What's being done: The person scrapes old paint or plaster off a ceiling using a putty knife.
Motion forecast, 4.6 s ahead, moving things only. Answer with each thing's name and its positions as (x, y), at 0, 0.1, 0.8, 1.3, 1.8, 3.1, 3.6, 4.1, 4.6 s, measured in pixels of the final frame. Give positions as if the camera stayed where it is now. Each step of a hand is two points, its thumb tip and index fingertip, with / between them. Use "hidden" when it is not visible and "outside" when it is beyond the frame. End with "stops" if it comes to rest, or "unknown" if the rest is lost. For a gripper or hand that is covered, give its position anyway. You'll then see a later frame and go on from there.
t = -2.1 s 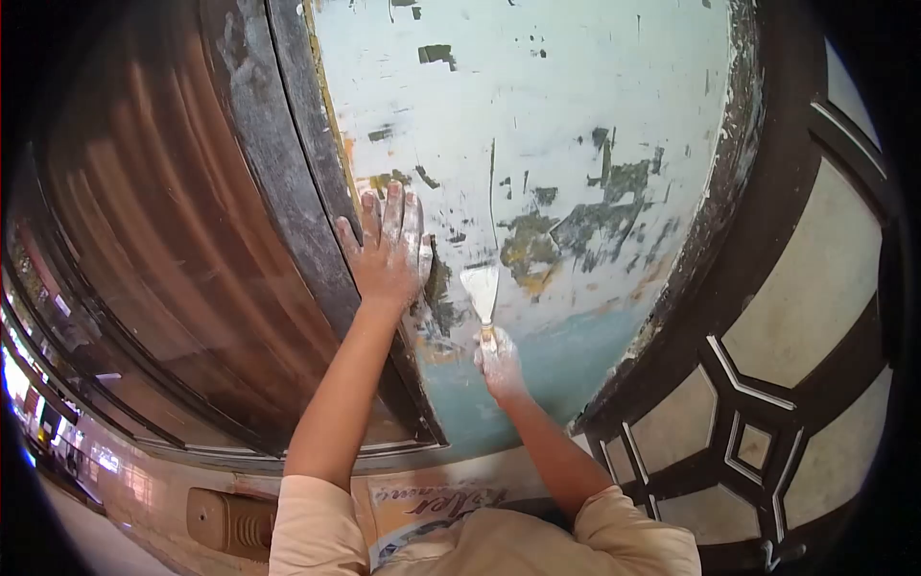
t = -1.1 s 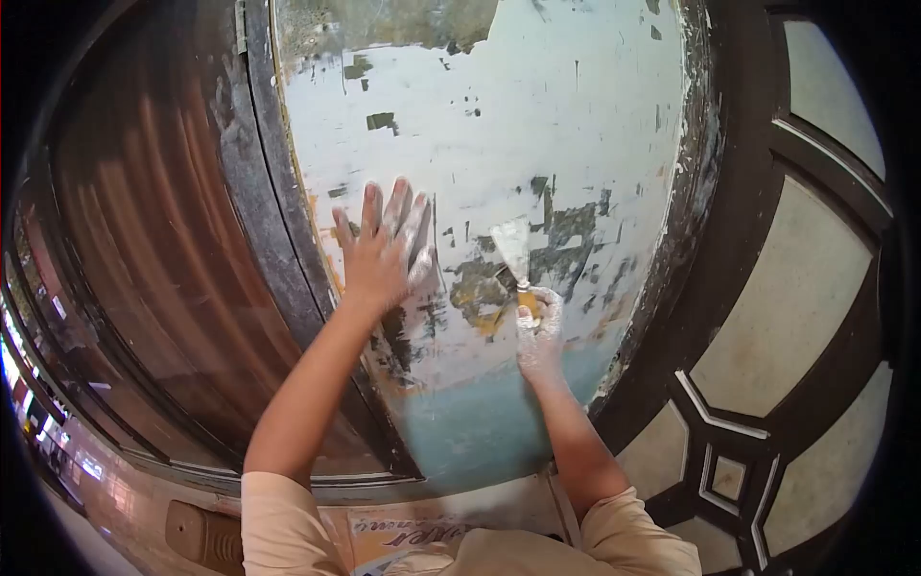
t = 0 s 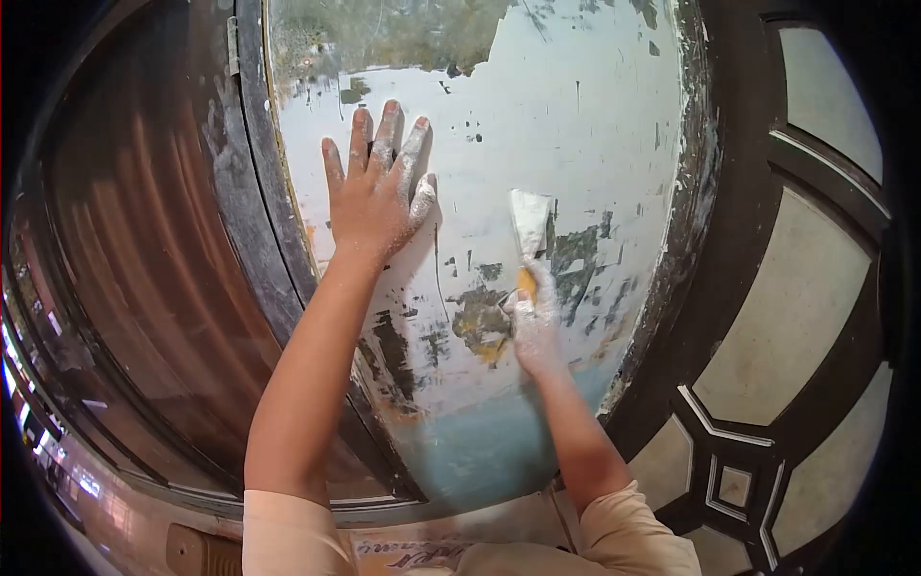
putty knife with yellow handle: (530, 246) (552, 234) (602, 198) (584, 163) (618, 177) (667, 124) (620, 287) (594, 327) (568, 354)
right hand: (520, 289)/(522, 261) (543, 277)/(556, 248) (606, 228)/(614, 207) (587, 196)/(595, 172) (614, 203)/(621, 187) (667, 150)/(671, 141) (627, 307)/(623, 316) (594, 346)/(588, 355) (571, 365)/(568, 371)

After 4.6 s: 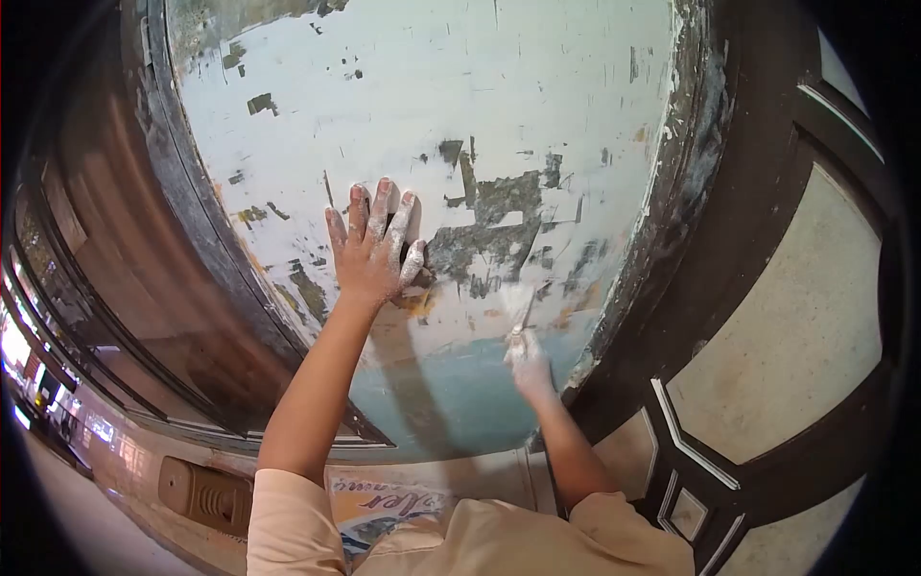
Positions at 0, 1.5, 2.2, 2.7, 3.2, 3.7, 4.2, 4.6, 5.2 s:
putty knife with yellow handle: (517, 320) (452, 327) (446, 388) (426, 364) (404, 316) (405, 302) (375, 284) (358, 258) (403, 291)
left hand: (412, 240)/(405, 196) (373, 336)/(367, 312) (375, 340)/(370, 314) (375, 340)/(371, 315) (375, 340)/(370, 315) (320, 269)/(309, 231) (290, 225)/(280, 184) stops
right hand: (518, 333)/(516, 338) (451, 355)/(452, 365) (443, 394)/(441, 405) (427, 377)/(427, 387) (401, 345)/(408, 354) (398, 347)/(404, 339) (371, 325)/(381, 314) (355, 306)/(361, 296) (397, 322)/(402, 315)

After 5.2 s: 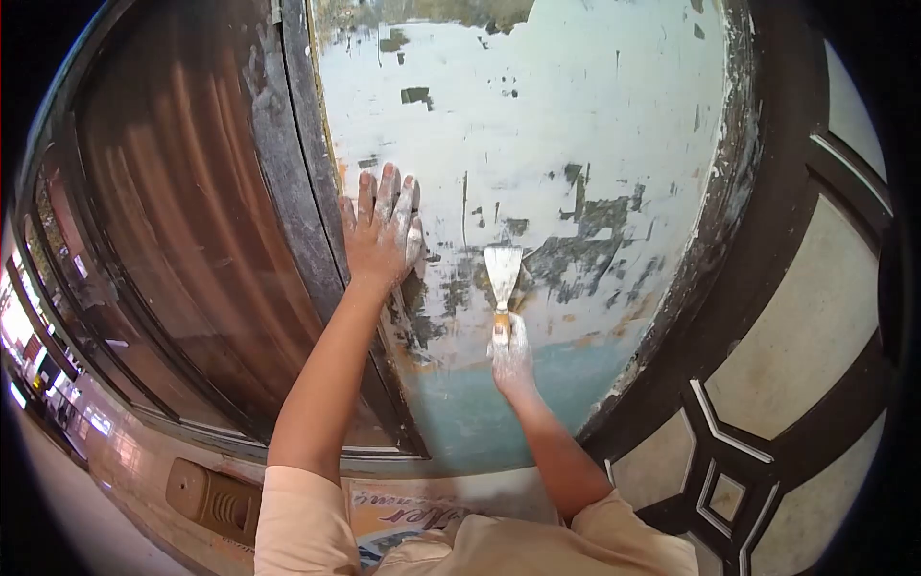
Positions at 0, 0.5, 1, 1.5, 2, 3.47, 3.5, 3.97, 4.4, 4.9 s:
putty knife with yellow handle: (502, 292) (530, 240) (534, 172) (533, 189) (534, 159) (559, 47) (561, 44) (575, 47) (583, 26) (456, 146)
left hand: (413, 222)/(409, 179) (472, 143)/(471, 85) (464, 129)/(469, 76) unknown
right hand: (498, 320)/(498, 315) (535, 278)/(533, 259) (529, 229)/(518, 220) (537, 224)/(520, 221) (541, 202)/(522, 200) (574, 86)/(552, 82) (577, 83)/(554, 79) (592, 70)/(567, 66) (586, 60)/(566, 51) (505, 190)/(490, 188)

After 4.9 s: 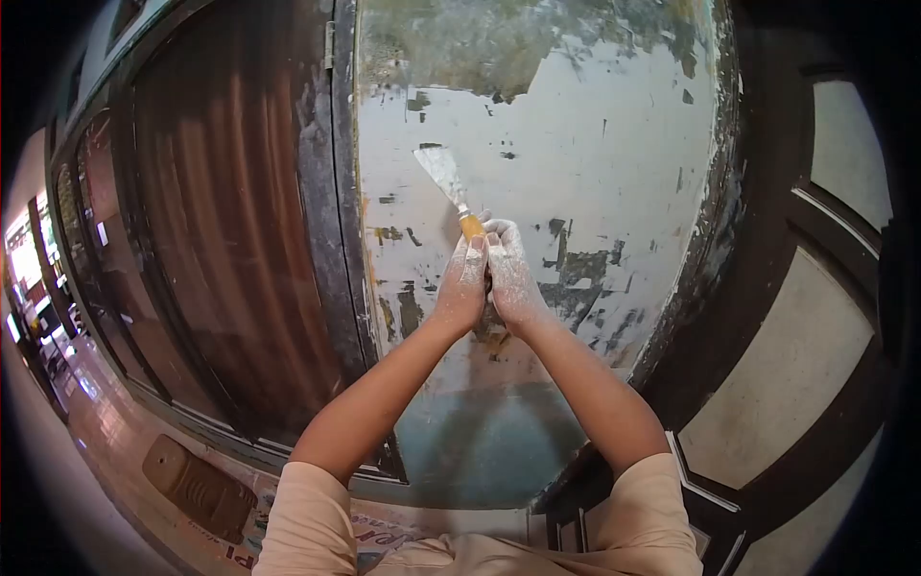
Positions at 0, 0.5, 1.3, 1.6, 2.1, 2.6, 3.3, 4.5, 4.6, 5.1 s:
putty knife with yellow handle: (455, 196) (387, 280) (388, 237) (385, 242) (374, 200) (370, 166) (376, 175) (390, 336) (397, 367) (403, 372)
left hand: (477, 237)/(492, 227) (401, 306)/(390, 301) (392, 264)/(393, 272) (387, 265)/(389, 274) (376, 224)/(381, 243) (371, 182)/(374, 206) (375, 202)/(380, 221) (388, 359)/(391, 372) (396, 384)/(397, 394) (399, 389)/(401, 400)
right hand: (488, 234)/(478, 232) (490, 167)/(477, 130) (481, 160)/(472, 118) (484, 159)/(474, 117) (485, 155)/(475, 115) (487, 156)/(478, 114) (486, 156)/(481, 115) (485, 158)/(480, 120) stops

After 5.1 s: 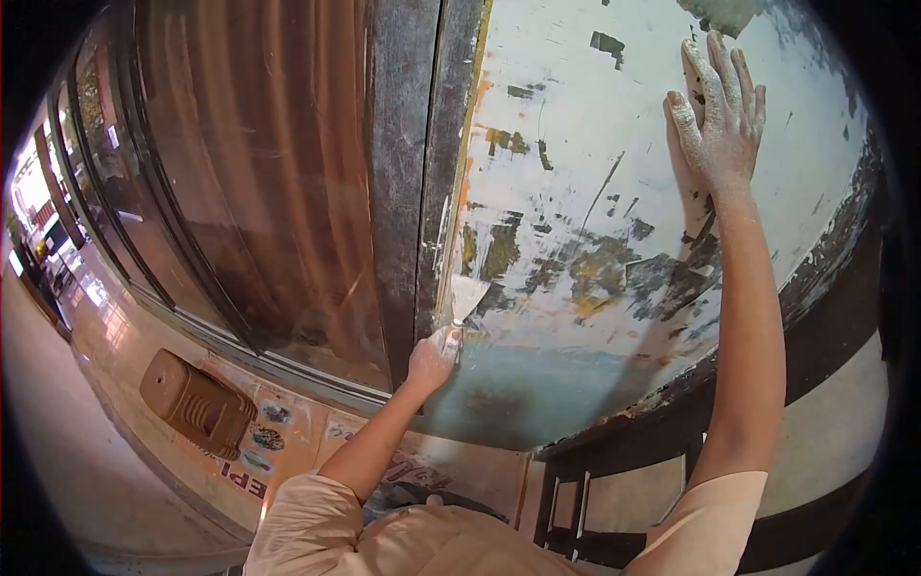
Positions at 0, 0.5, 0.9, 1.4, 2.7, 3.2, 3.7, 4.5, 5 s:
putty knife with yellow handle: (460, 312) (477, 329) (469, 347) (462, 352) (465, 354) (463, 354) (460, 353) (484, 285) (585, 356)
left hand: (454, 334)/(451, 345) (470, 351)/(467, 353) (462, 365)/(458, 371) (457, 368)/(455, 371) (463, 366)/(460, 373) (461, 366)/(460, 375) (457, 364)/(456, 372) (480, 317)/(484, 332) (557, 319)/(548, 314)
right hand: (669, 90)/(683, 42) (668, 93)/(685, 44) (663, 101)/(679, 51) (523, 263)/(512, 220) unknown

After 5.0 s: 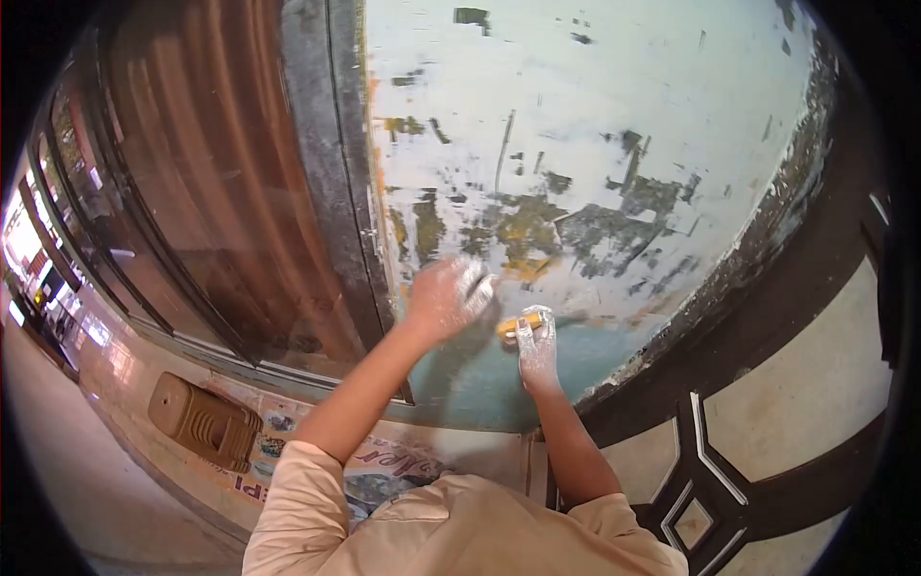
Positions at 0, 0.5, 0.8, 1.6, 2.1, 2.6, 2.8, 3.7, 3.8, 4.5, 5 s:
putty knife with yellow handle: (538, 321) (562, 326) (543, 342) (546, 338) (567, 328) (597, 293) (627, 263) (620, 273) (628, 255) (610, 309) (619, 313)
left hand: (490, 284)/(482, 280) (526, 234)/(537, 200) (523, 232)/(535, 200) (521, 234)/(535, 202) (524, 233)/(538, 197) (603, 126)/(622, 75) (602, 127)/(620, 77) unknown
right hand: (522, 321)/(522, 311) (560, 337)/(544, 341) (545, 346)/(534, 357) (542, 348)/(531, 354) (567, 339)/(551, 349) (591, 318)/(592, 305) (619, 301)/(623, 285) (620, 304)/(614, 287) (626, 292)/(620, 275) (610, 323)/(605, 321) (613, 327)/(606, 326)

